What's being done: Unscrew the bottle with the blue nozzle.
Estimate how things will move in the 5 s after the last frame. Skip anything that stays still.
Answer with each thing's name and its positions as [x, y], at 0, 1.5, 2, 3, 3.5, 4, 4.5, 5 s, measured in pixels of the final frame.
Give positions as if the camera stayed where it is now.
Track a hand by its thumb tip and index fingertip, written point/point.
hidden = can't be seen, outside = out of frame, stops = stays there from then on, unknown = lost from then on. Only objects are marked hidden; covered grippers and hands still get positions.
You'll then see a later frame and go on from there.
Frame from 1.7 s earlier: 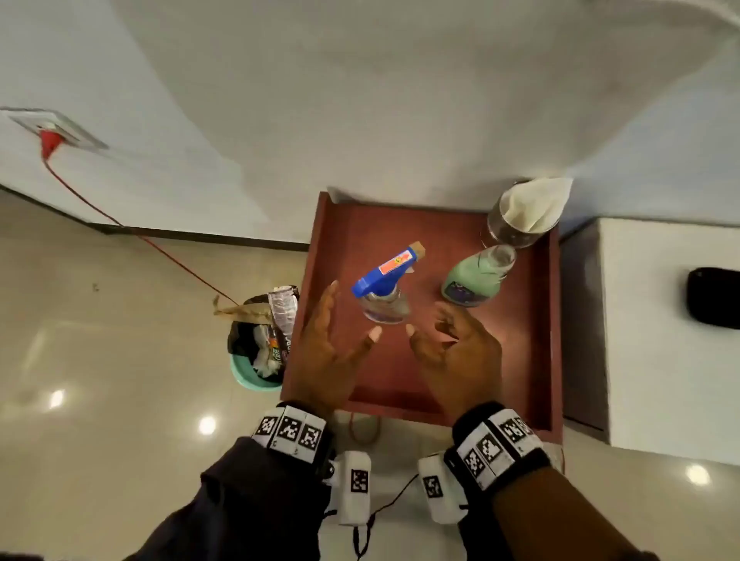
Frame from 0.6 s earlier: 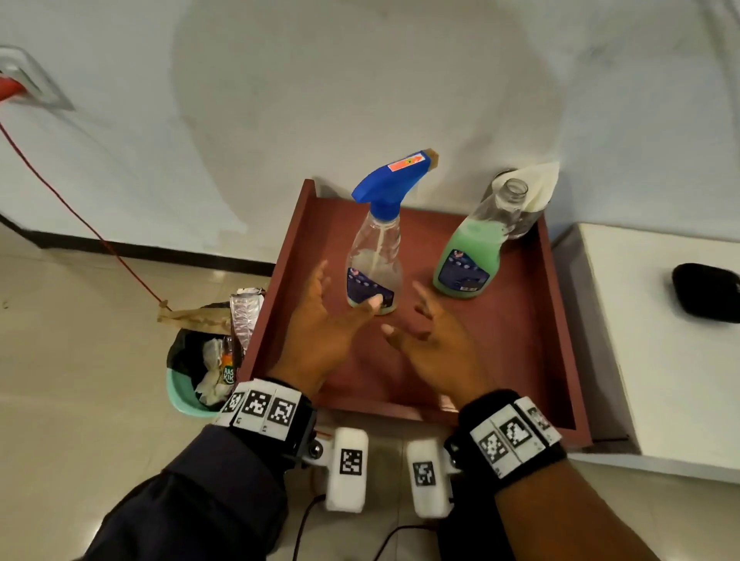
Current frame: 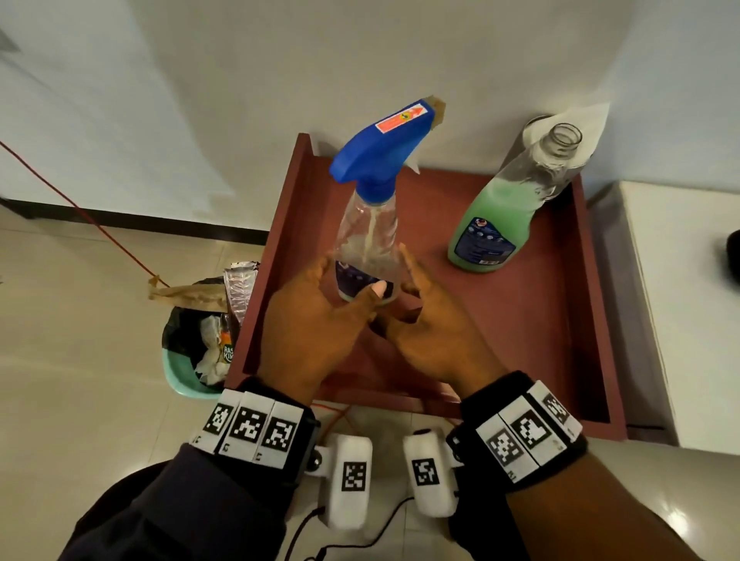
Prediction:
blue spray nozzle with tube: [382, 149] [394, 200] [370, 192] [387, 207] [394, 207] [392, 201] [401, 214] [381, 208]
clear empty bottle with blue label: [368, 251] [383, 334] stops
left hand: [386, 281]/[362, 255] [388, 274]/[397, 234] [386, 269]/[380, 224] [396, 282]/[368, 209] [402, 280]/[361, 203] [398, 278]/[367, 202] [392, 280]/[385, 238] [400, 281]/[376, 220]
right hand: [360, 316]/[397, 241] [386, 242]/[394, 221] [383, 240]/[390, 212] [385, 246]/[406, 221] [399, 243]/[408, 213] [402, 239]/[404, 212] [394, 247]/[409, 224] [398, 243]/[393, 219]

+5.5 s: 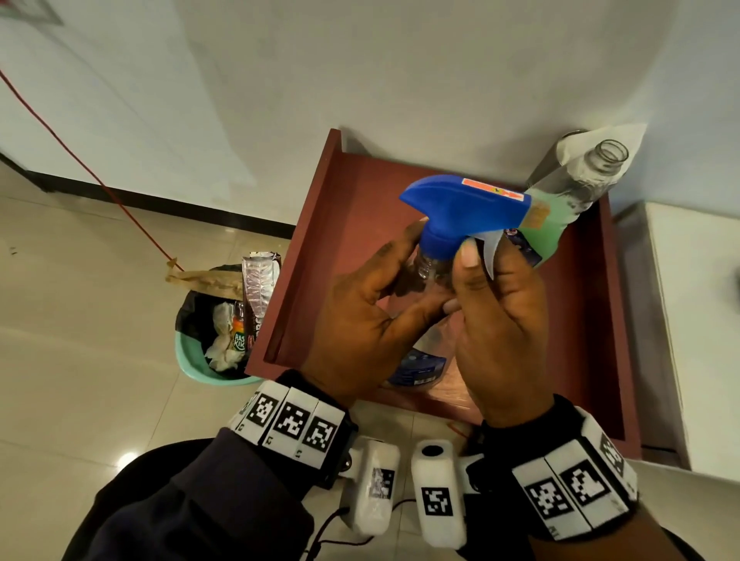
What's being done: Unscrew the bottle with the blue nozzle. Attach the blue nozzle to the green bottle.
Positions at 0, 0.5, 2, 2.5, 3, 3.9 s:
blue spray nozzle with tube: [462, 208] [467, 204] [468, 200] [638, 246] outside [546, 337]
clear empty bottle with blue label: [423, 338] [423, 336] [416, 327] [426, 316] [403, 288] [413, 294]
left hand: [446, 290]/[416, 214] [443, 283]/[415, 212] [449, 304]/[432, 231] [457, 322]/[442, 258] [430, 276]/[408, 228] [446, 304]/[424, 235]
right hand: [458, 242]/[449, 218] [453, 243]/[447, 213] [440, 242]/[449, 217] unknown

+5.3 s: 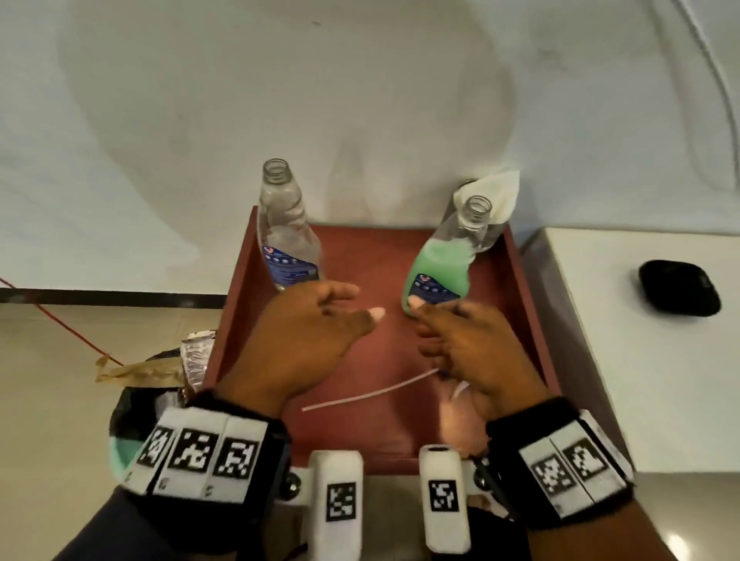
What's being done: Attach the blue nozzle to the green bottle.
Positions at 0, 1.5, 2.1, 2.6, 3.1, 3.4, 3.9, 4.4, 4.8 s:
blue spray nozzle with tube: [465, 379] [465, 379] [461, 379] [447, 281] outside hidden [341, 87] [390, 174] [408, 238]
bottle of green liquid: [443, 265] [443, 265] [443, 265] [443, 265] [443, 265] [443, 265] [443, 265] [390, 317] [389, 319]
left hand: [381, 311]/[363, 291] [367, 324]/[313, 272] [356, 341]/[320, 286] [404, 365]/[409, 354] [368, 219]/[376, 238] [371, 45]/[376, 68] [390, 207]/[390, 211] [401, 242]/[409, 228] [395, 269]/[412, 238]
right hand: [406, 297]/[418, 320] [438, 323]/[454, 302] [439, 390]/[459, 359] [418, 309]/[446, 255] [542, 230]/[504, 228] [512, 235]/[512, 236] [454, 261]/[459, 264] [393, 277]/[396, 236] [396, 274]/[414, 227]

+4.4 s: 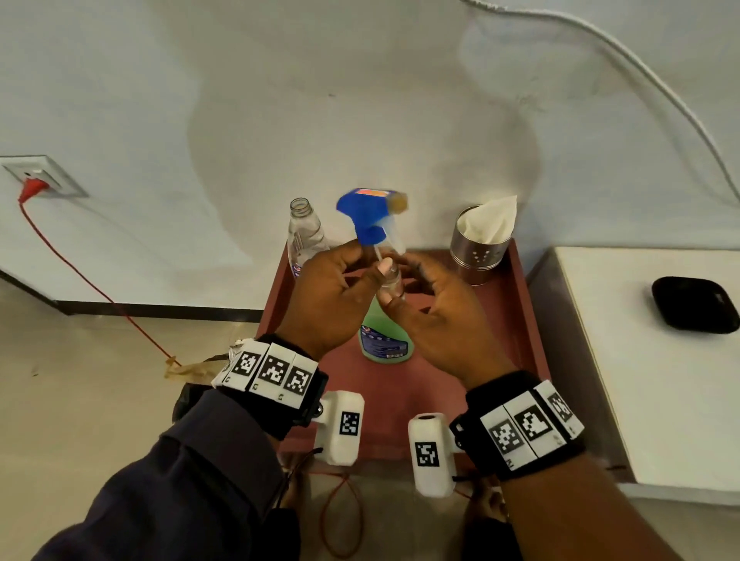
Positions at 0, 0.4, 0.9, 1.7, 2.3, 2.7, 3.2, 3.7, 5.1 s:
blue spray nozzle with tube: [370, 211] [385, 257] [392, 274] [372, 251] [382, 252] [388, 255] stops
left hand: [388, 260]/[396, 249] [384, 282]/[398, 257] [385, 311]/[382, 276] [374, 300]/[378, 266] [374, 308]/[378, 279] [379, 306]/[380, 276] [376, 308]/[378, 279] [372, 305]/[371, 270] [377, 305]/[378, 271]
right hand: [381, 287]/[385, 256] [381, 285]/[400, 249] [385, 293]/[382, 262] [370, 274]/[374, 250] [361, 285]/[383, 264] [371, 283]/[402, 274] [367, 278]/[387, 255] [367, 279]/[379, 257] [370, 278]/[370, 284]

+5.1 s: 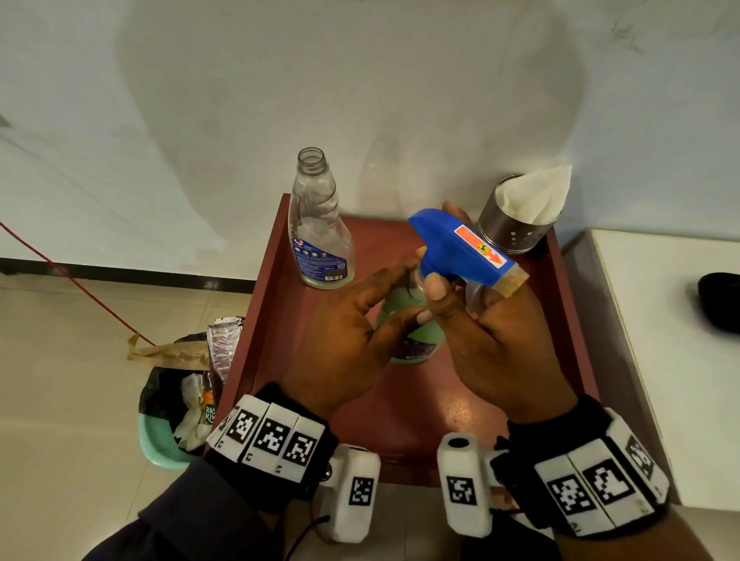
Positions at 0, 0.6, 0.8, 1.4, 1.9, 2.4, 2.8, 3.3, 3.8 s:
blue spray nozzle with tube: [461, 249] [458, 251] [459, 251] [471, 250] [460, 242] [470, 274] [488, 263] [458, 241] [481, 257]
bottle of green liquid: [410, 324] [407, 324] [408, 324] [414, 321] [416, 318] [418, 324] [431, 328] stops
left hand: [421, 304]/[418, 257] [415, 305]/[412, 261] [416, 305]/[412, 261] [429, 305]/[422, 259] [426, 307]/[413, 256] [428, 317]/[429, 281] [443, 327]/[440, 280] [434, 316]/[424, 268] [438, 327]/[433, 278]
right hand: [428, 274]/[425, 282] [420, 273]/[431, 293] [420, 273]/[427, 290] [434, 273]/[446, 300] [460, 286]/[483, 274] [439, 317]/[492, 183] [450, 252]/[502, 261] [480, 267]/[482, 218] [481, 298]/[463, 222]

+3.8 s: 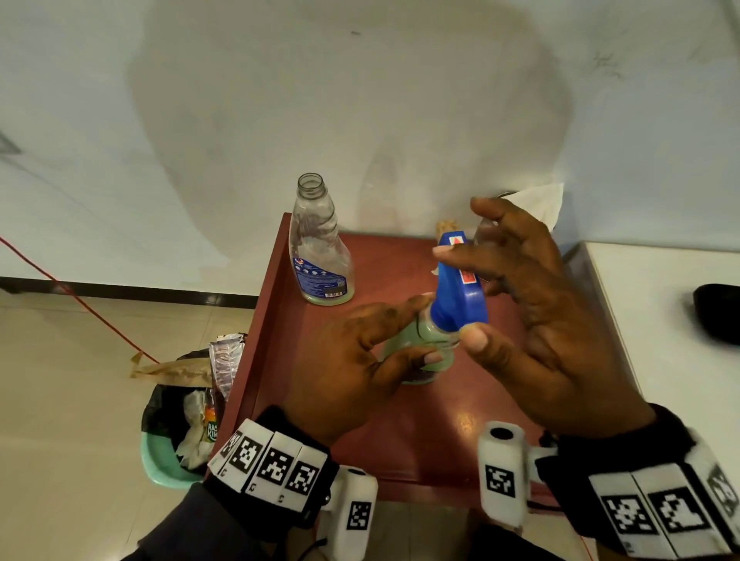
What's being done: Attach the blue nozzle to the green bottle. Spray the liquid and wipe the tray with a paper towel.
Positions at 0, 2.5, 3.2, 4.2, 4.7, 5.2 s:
blue spray nozzle with tube: [459, 283] [478, 303] [468, 279] [508, 414] [464, 425] [478, 425]
bottle of green liquid: [420, 345] [429, 352] [426, 358] [597, 549] [536, 530] [545, 533]
left hand: [426, 346]/[422, 297] [443, 348]/[434, 295] [438, 354]/[430, 316] [400, 461]/[345, 387] [396, 439]/[324, 366] [385, 433]/[316, 359]
right hand: [458, 323]/[443, 250] [501, 308]/[495, 270] [412, 268]/[463, 274] [467, 461]/[492, 447] [432, 488]/[480, 458] [432, 501]/[484, 459]

